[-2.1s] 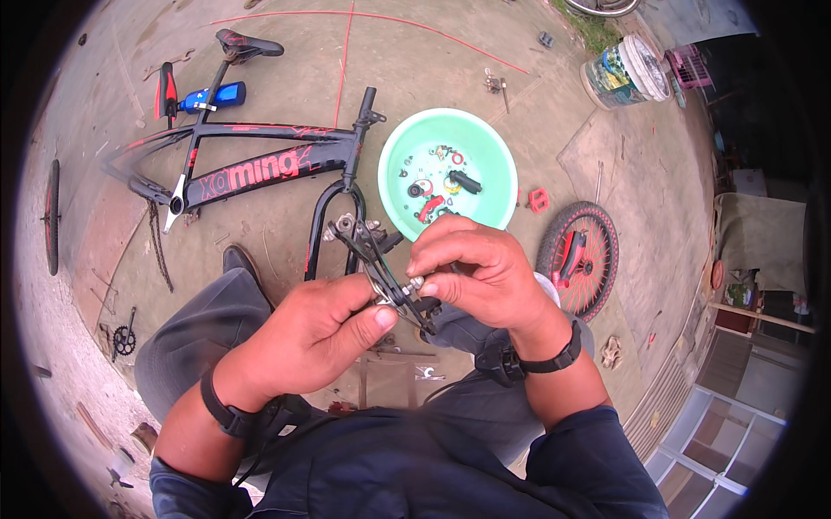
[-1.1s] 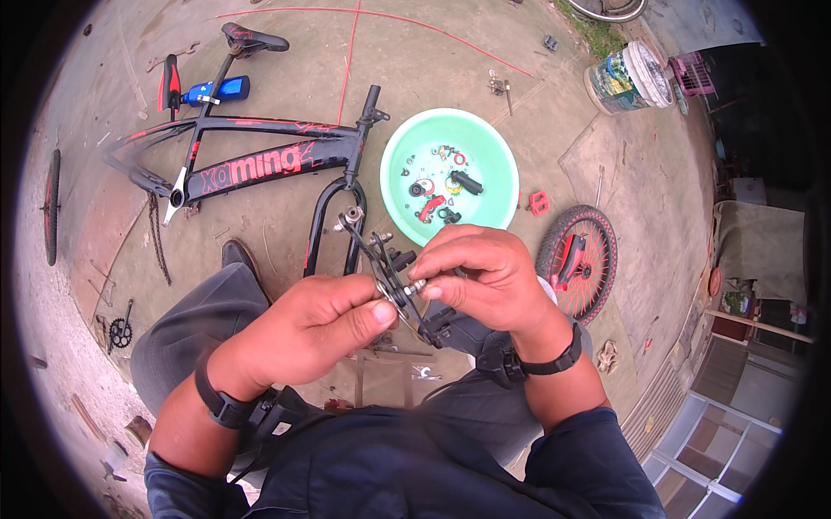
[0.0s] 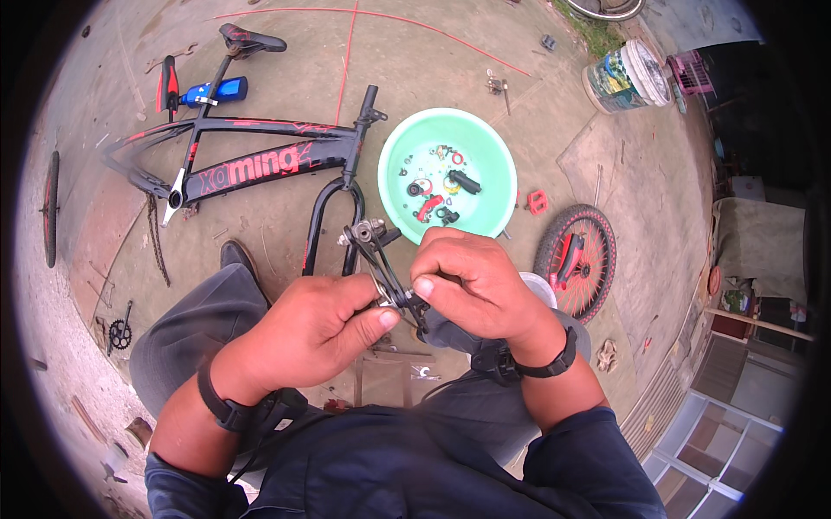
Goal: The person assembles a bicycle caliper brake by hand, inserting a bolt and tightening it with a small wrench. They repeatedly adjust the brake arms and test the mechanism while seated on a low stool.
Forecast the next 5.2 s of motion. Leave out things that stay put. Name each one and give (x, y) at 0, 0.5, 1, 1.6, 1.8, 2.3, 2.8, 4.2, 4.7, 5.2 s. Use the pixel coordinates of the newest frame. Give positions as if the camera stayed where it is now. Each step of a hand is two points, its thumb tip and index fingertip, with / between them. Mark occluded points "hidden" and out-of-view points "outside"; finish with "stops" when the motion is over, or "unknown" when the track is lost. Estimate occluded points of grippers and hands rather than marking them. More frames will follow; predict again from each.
black caliper brake with long bolt: (390, 278) (390, 276) (387, 272) (374, 266) (374, 265) (402, 231) (433, 198) (398, 237) (405, 237) (407, 237)
small silver nut: hidden hidden hidden hidden hidden (346, 253) (385, 172) hidden hidden (342, 261)
left hand: (396, 322)/(371, 324) (390, 318)/(366, 320) (388, 308)/(370, 310) (365, 292)/(367, 299) (366, 293)/(363, 303) (363, 267)/(358, 267) (391, 334)/(380, 314) (340, 264)/(344, 247) stops
right hand: (417, 282)/(421, 285) (421, 285)/(421, 281) (418, 285)/(407, 272) (398, 303)/(385, 294) (393, 299)/(382, 293) (414, 243)/(403, 252) (447, 206)/(427, 213) (409, 250)/(392, 244) (416, 246)/(400, 247) (418, 241)/(403, 247)

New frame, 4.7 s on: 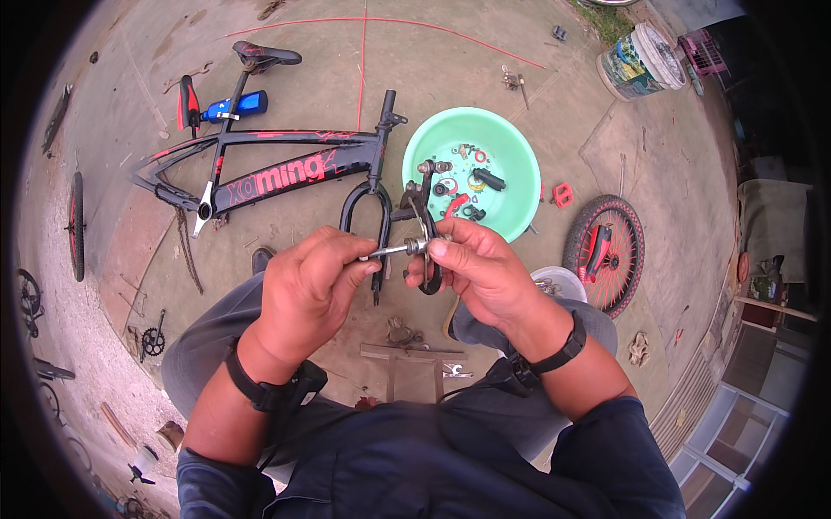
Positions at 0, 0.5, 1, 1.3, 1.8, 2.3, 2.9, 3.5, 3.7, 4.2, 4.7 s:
black caliper brake with long bolt: (426, 235) (428, 234) (429, 235) (429, 235) (431, 233) (430, 233) (432, 232) (431, 205) stops
small silver nut: hidden (368, 260) (370, 261) (370, 260) (370, 260) hidden hidden hidden (363, 222) stops
left hand: (372, 265)/(368, 244) (370, 266)/(366, 246) (376, 268)/(369, 252) (382, 268)/(365, 262) (377, 268)/(369, 253) (374, 253)/(368, 278) (367, 262)/(362, 263) (360, 220)/(363, 244) (374, 236)/(366, 213) (368, 222)/(368, 215) (372, 231)/(367, 215)

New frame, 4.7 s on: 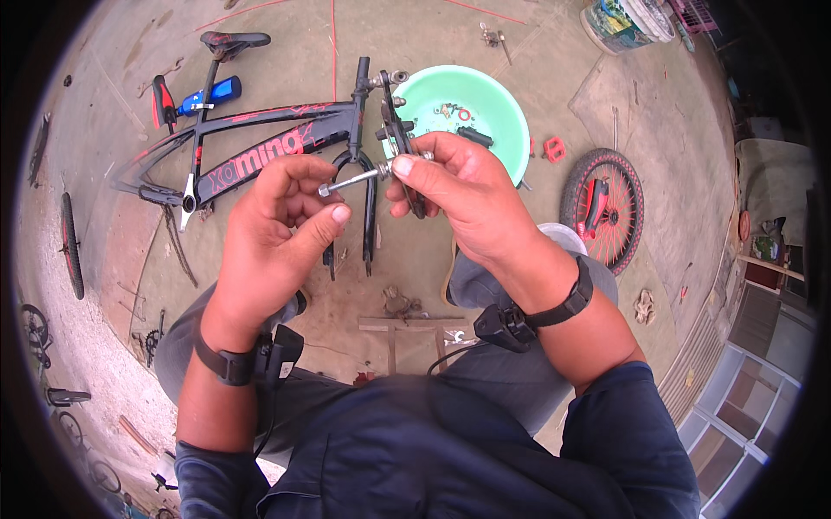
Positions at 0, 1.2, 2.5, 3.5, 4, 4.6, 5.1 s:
black caliper brake with long bolt: (400, 153) (397, 160) (386, 178) (380, 187) (394, 178) (401, 167) (381, 182)
small silver nut: (323, 191) hidden hidden hidden (306, 209) (294, 206) hidden
left hand: (336, 192)/(330, 177) (333, 195)/(330, 199) (374, 219)/(365, 178) (367, 222)/(361, 198) (349, 218)/(338, 189) (318, 207)/(312, 178) (358, 212)/(360, 183)
right hand: (402, 157)/(390, 163) (399, 165)/(392, 171) (397, 174)/(384, 185) (379, 198)/(377, 201) (391, 183)/(387, 186) (400, 172)/(393, 180) (400, 175)/(380, 191)

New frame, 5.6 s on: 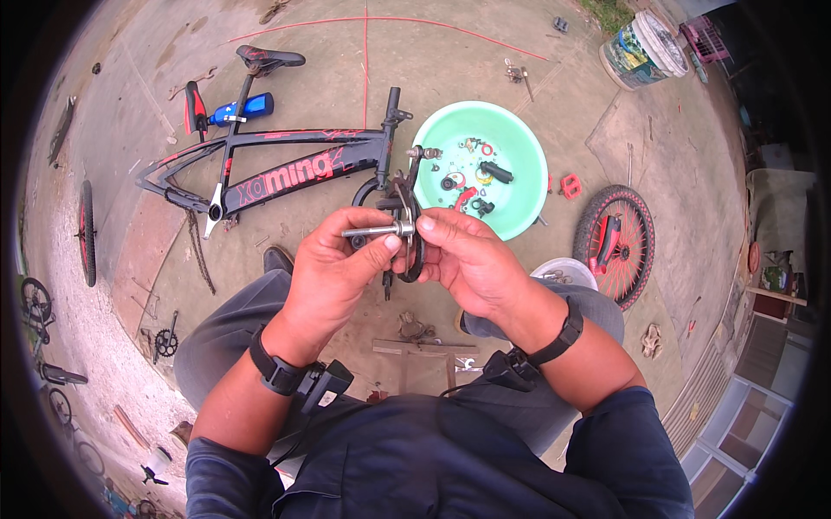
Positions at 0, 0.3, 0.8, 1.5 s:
black caliper brake with long bolt: (409, 221) (409, 224) (406, 231) (407, 239)
left hand: (394, 240)/(393, 220) (397, 248)/(394, 223) (399, 257)/(397, 228) (406, 280)/(409, 247)
right hand: (425, 216)/(404, 230) (427, 217)/(403, 236) (428, 221)/(400, 240) (435, 234)/(398, 249)

